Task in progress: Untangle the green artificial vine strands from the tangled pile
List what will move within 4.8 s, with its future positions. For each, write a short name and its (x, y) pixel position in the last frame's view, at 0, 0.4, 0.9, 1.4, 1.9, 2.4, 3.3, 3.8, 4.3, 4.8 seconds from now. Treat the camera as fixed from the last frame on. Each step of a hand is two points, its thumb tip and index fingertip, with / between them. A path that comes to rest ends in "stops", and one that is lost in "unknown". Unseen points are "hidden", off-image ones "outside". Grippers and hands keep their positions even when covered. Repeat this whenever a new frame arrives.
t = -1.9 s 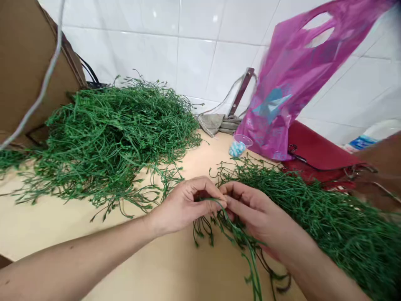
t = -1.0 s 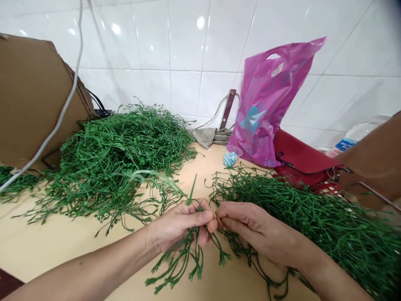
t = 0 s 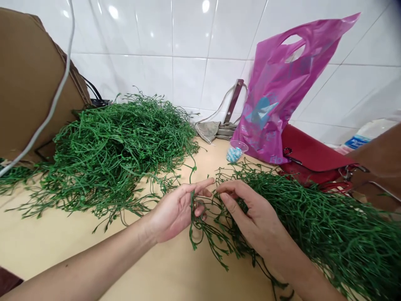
green artificial vine strand: (202, 213) (204, 228) (221, 206) (220, 203) (222, 217) (210, 221) (211, 202) (204, 202) (209, 207) (212, 229)
left hand: (195, 184)/(214, 180) (210, 191)/(227, 192) (216, 204)/(214, 216) (217, 211)/(212, 215) (222, 220)/(219, 227) unknown
right hand: (222, 192)/(214, 195) (205, 211)/(205, 220) (219, 207)/(215, 211) (214, 204)/(210, 205) (225, 215)/(221, 222) (216, 201)/(208, 204) (217, 205)/(211, 212) (217, 204)/(212, 206) (217, 211)/(216, 220) (232, 255)/(237, 268)

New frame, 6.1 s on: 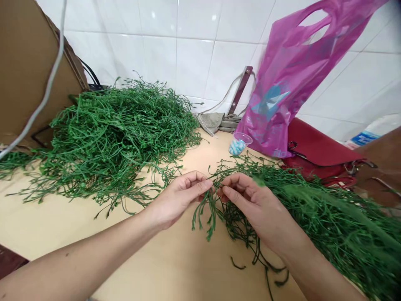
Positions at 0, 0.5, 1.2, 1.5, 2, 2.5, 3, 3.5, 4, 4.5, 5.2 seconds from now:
green artificial vine strand: (214, 188) (219, 189) (216, 181) (221, 191) (224, 194) (198, 170) (202, 165) (208, 181) (207, 187) (207, 189) (215, 187)
left hand: (216, 182)/(210, 189) (218, 188)/(208, 194) (215, 186)/(208, 192) (221, 189)/(210, 194) (225, 197)/(214, 200) (206, 177)/(199, 184) (199, 172)/(195, 177) (206, 177)/(200, 177) (206, 179)/(201, 177) (209, 186)/(206, 182) (212, 189)/(213, 186)
right hand: (220, 186)/(220, 189) (214, 192)/(213, 193) (236, 184)/(229, 181) (213, 192)/(215, 191) (218, 196)/(226, 195) (233, 203)/(233, 209) (223, 213)/(212, 193) (265, 226)/(233, 201) (215, 188)/(208, 188) (211, 184)/(211, 189) (220, 186)/(215, 188)

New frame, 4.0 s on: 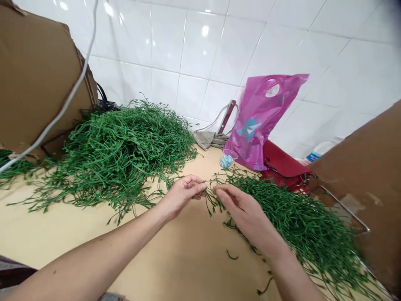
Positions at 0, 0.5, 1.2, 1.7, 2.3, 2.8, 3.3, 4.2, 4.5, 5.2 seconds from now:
green artificial vine strand: (209, 192) (209, 194) (214, 193) (212, 199) (214, 196) (212, 198) (212, 196) (212, 197) (219, 196) (232, 200)
left hand: (209, 185)/(203, 185) (211, 191)/(207, 189) (211, 195)/(211, 193) (213, 195)/(210, 196) (212, 201)/(208, 201) (205, 195)/(205, 195) (212, 191)/(209, 200) (215, 197)/(211, 193) (219, 199)/(213, 199) (216, 193)/(210, 195)
right hand: (216, 192)/(210, 193) (212, 190)/(210, 194) (218, 192)/(214, 194) (220, 192)/(216, 197) (219, 202)/(219, 204) (215, 199)/(212, 201) (214, 199)/(213, 199) (213, 198)/(210, 199) (216, 204)/(211, 205) (213, 196)/(208, 200)

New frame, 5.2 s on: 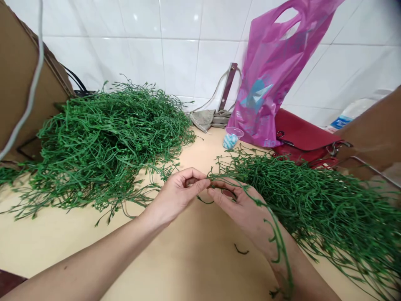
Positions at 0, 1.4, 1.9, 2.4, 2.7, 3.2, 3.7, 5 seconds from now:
green artificial vine strand: (235, 187) (197, 176) (198, 176) (203, 197) (227, 198) (233, 205) (232, 210) (234, 215)
left hand: (214, 181)/(208, 183) (208, 185)/(208, 186) (212, 177)/(205, 186) (215, 174)/(205, 185) (216, 185)/(212, 193) (218, 191)/(214, 199) (223, 184)/(216, 194) (219, 191)/(223, 191)
right hand: (210, 185)/(206, 189) (220, 179)/(210, 178) (226, 180)/(216, 184) (250, 163)/(241, 155) (222, 183)/(212, 180) (225, 195)/(219, 196) (244, 178)/(237, 176) (219, 189)/(216, 191)

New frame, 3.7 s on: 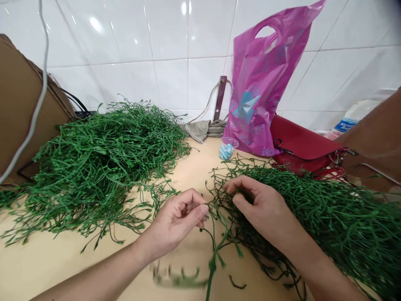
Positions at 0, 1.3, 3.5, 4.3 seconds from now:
left hand: (209, 205)/(204, 215) (207, 212)/(211, 211) outside (193, 161)/(188, 141)
right hand: (235, 196)/(228, 193) (208, 209)/(206, 211) (199, 212)/(184, 203) (231, 120)/(231, 133)

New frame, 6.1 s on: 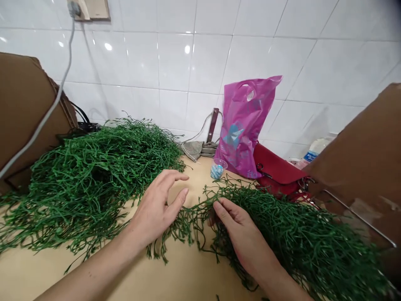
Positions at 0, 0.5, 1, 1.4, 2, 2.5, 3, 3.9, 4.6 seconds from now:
green artificial vine strand: (194, 217) (191, 224) (188, 231) (190, 234) (193, 238) (191, 236) (190, 238) stops
left hand: (189, 192)/(191, 185) (204, 213)/(202, 209) (206, 214)/(202, 212) (206, 214)/(192, 199) (201, 217)/(202, 223) (209, 216)/(205, 224) (206, 208)/(201, 214) (211, 211)/(202, 220) (206, 212)/(200, 219)
right hand: (212, 201)/(214, 217) (201, 219)/(199, 230) (211, 211)/(204, 202) (213, 215)/(204, 206) (212, 219)/(205, 219) (236, 200)/(230, 201) (210, 207)/(206, 206) (213, 208)/(215, 214) (210, 213)/(206, 219)

